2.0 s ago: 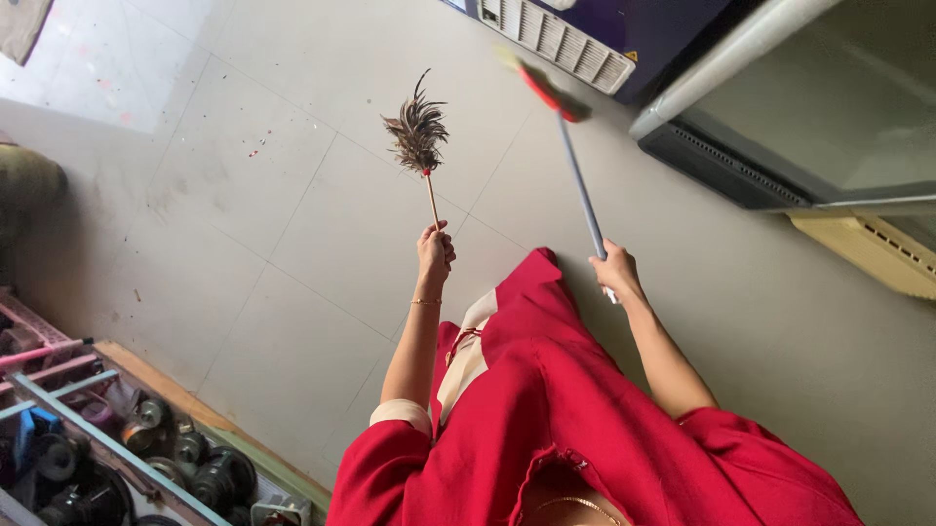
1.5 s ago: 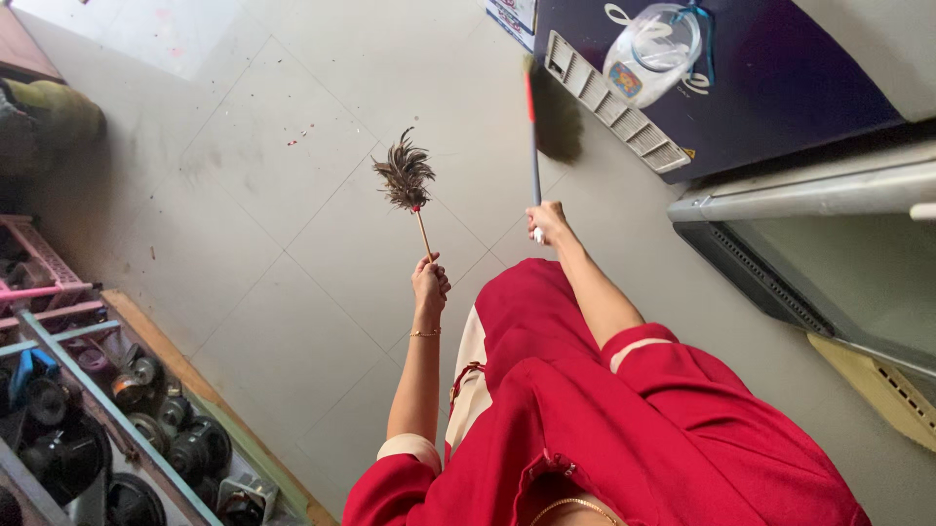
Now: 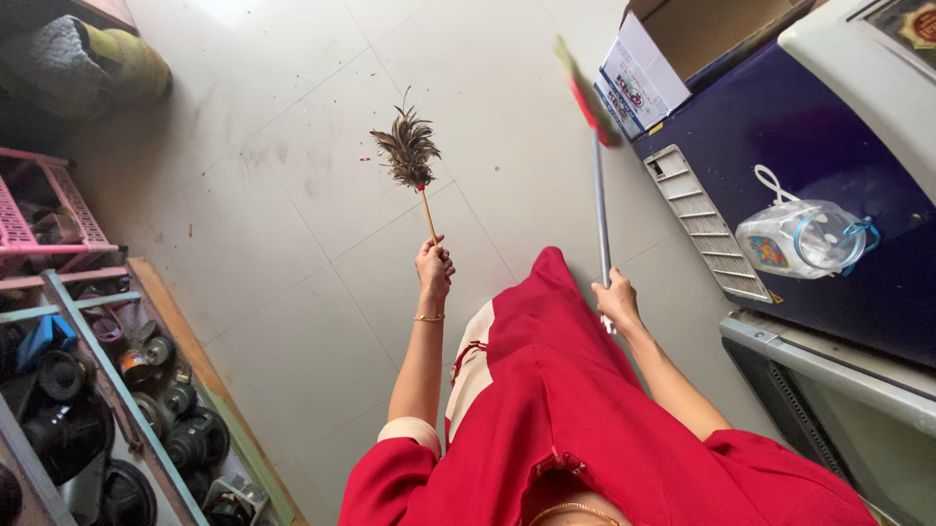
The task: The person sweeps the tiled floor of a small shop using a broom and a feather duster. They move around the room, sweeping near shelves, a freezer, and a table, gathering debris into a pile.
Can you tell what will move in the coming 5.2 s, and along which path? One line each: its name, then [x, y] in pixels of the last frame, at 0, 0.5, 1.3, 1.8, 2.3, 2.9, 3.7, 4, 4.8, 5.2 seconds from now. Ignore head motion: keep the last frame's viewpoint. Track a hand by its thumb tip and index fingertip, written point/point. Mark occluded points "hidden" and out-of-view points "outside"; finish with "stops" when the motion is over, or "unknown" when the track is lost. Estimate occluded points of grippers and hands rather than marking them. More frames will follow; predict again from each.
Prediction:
brown feather duster: [414, 167] [437, 93] outside outside outside outside outside outside outside outside
red-headed broom with grey handle: [597, 137] [518, 49] outside outside outside outside outside outside outside outside
left hand: [439, 247]/[442, 236] [455, 173]/[458, 163] [465, 13]/[471, 3] outside outside outside outside outside outside outside
right hand: [594, 283]/[601, 275] [558, 136]/[563, 142] [565, 27]/[565, 30] outside outside outside outside outside outside outside

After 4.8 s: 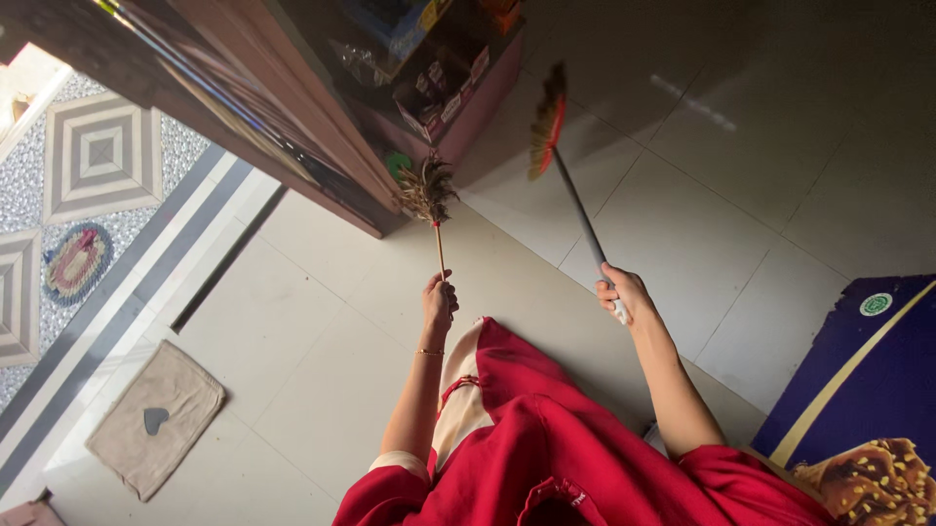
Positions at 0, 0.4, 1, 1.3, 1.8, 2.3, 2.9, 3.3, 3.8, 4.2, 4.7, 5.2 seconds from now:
brown feather duster: [431, 206] [478, 131] [608, 32] outside outside outside outside outside outside outside outside outside
red-headed broom with grey handle: [556, 152] [642, 103] [775, 26] [851, 18] outside outside outside outside outside outside outside outside
left hand: [447, 284]/[452, 271] [473, 209]/[481, 201] [579, 106]/[587, 100] [655, 55]/[663, 52] [830, 4]/[836, 7] outside outside outside outside outside outside outside
right hand: [602, 267]/[601, 279] [655, 217]/[647, 220] [739, 149]/[741, 156] [800, 130]/[803, 138] [928, 143]/[915, 147] outside outside outside outside outside outside outside

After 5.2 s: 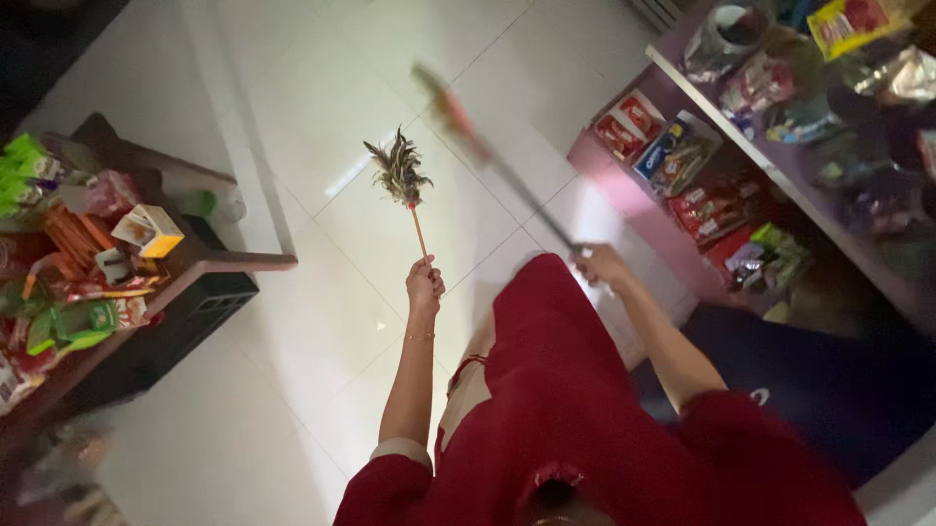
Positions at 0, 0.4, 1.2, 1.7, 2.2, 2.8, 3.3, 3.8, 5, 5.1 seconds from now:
brown feather duster: [405, 186] [419, 153] [416, 52] [400, 0] outside outside outside outside outside outside
red-headed broom with grey handle: [481, 149] [544, 132] outside [458, 54] outside outside outside outside outside outside
left hand: [427, 264]/[433, 258] [447, 230]/[452, 224] [440, 132]/[443, 127] [423, 86]/[427, 78] [428, 76]/[433, 70] [430, 47]/[434, 42] [427, 34]/[430, 28] outside outside outside
right hand: [572, 259]/[571, 250] [561, 227]/[566, 226] [601, 105]/[606, 97] [545, 109]/[543, 112] outside/[588, 6] [580, 35]/[578, 44] [548, 34]/[548, 40] outside outside outside

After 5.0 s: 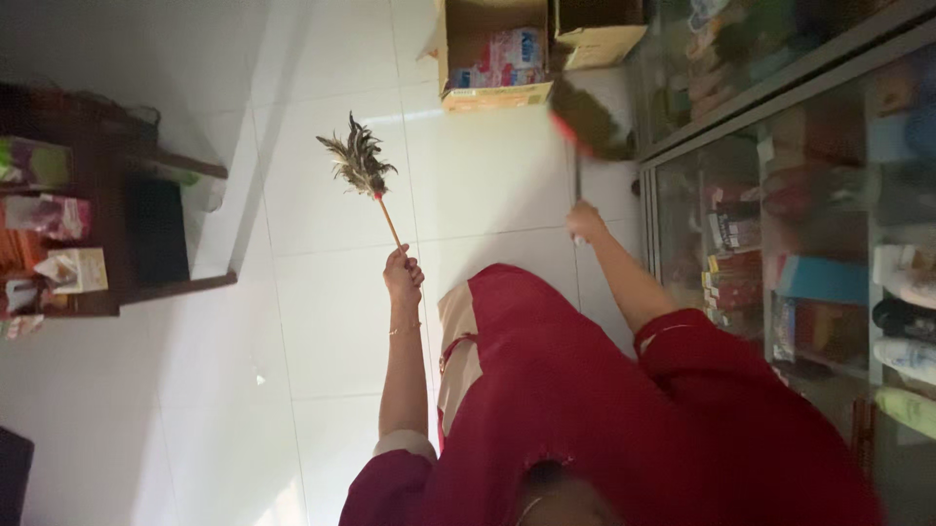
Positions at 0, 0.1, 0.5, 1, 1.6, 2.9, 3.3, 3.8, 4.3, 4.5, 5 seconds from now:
brown feather duster: [367, 174] [360, 181] [327, 198] [269, 206] [265, 150] [259, 160] [240, 172] [221, 134] [182, 78] [167, 64] [96, 23]
red-headed broom with grey handle: [576, 146] [547, 166] [359, 208] [381, 102] [290, 12] [369, 22] [300, 185] outside outside outside outside
left hand: [403, 253]/[407, 246] [401, 258]/[404, 250] [380, 266]/[383, 258] [337, 261]/[338, 252] [337, 190]/[337, 182] [337, 199]/[335, 190] [324, 211]/[321, 204] [300, 166]/[298, 160] [265, 108]/[264, 103] [251, 98]/[249, 93] [179, 66]/[179, 60]
right hand: [568, 218]/[573, 217] [550, 242]/[555, 239] [474, 228]/[482, 226] [434, 178]/[439, 177] [435, 63]/[429, 50] [460, 105]/[463, 100] [405, 142]/[412, 142] outside [352, 30]/[358, 32] outside outside

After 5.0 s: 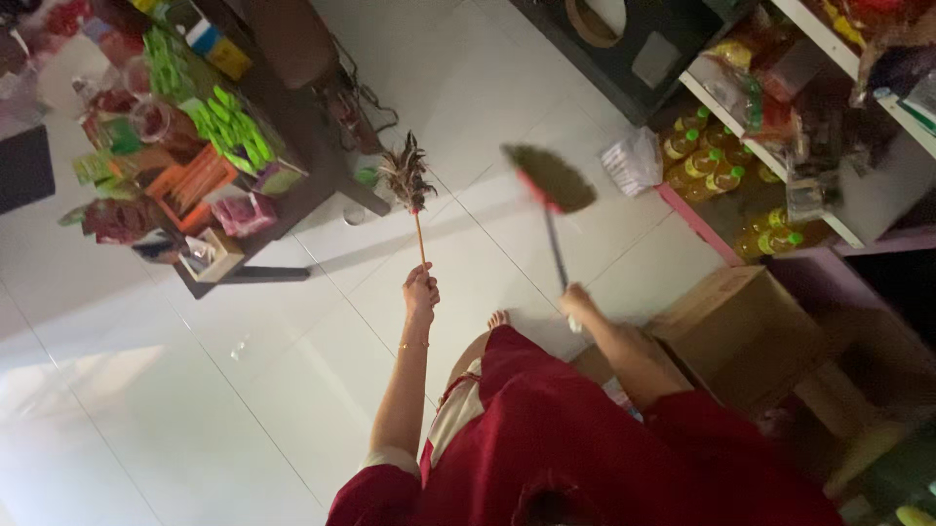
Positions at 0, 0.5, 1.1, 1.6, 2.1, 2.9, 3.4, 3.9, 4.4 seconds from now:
brown feather duster: [411, 190] [415, 145] [440, 95] [419, 83] [395, 35] outside outside outside outside
red-headed broom with grey handle: [547, 205] [500, 110] [538, 129] [564, 1] [459, 77] outside outside outside outside
left hand: [425, 271]/[430, 264] [427, 230]/[432, 223] [464, 174]/[467, 167] [453, 165]/[455, 155] [426, 111]/[428, 103] [417, 41]/[419, 37] [411, 11]/[411, 7] outside outside
right hand: [555, 296]/[560, 293] [595, 239]/[592, 233] [602, 192]/[602, 192] [595, 101]/[601, 108] [591, 97]/[582, 103] [570, 6]/[566, 12] outside outside outside

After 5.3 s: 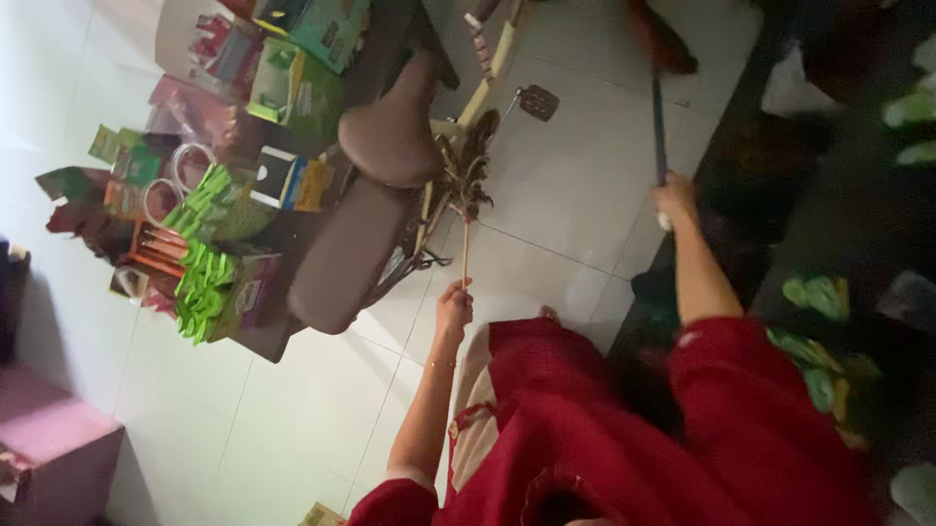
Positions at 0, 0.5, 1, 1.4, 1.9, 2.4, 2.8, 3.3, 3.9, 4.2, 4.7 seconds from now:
brown feather duster: [467, 191] [452, 224] [412, 282] [400, 309] [375, 352] [337, 367] [329, 379] [323, 392] [332, 406] [305, 404] [292, 437]
red-headed broom with grey handle: [657, 66] [490, 197] [541, 232] [463, 311] [532, 352] [407, 405] [364, 405] [394, 412] [498, 490] [371, 454] [428, 515]
left hand: [463, 292]/[470, 281] [447, 316]/[454, 307] [392, 367]/[401, 357] [380, 395]/[389, 385] [361, 436]/[369, 424] [310, 441]/[321, 432] [300, 451]/[312, 441] [298, 466]/[309, 457] [293, 474]/[305, 466] [264, 467]/[276, 459] [249, 489]/[260, 482]
right hand: [650, 196]/[659, 186] [575, 296]/[581, 303] [577, 374]/[592, 350] [512, 422]/[517, 404] [538, 464]/[546, 447] outside/[469, 522] [397, 516]/[400, 503] [400, 525]/[409, 498] outside outside outside

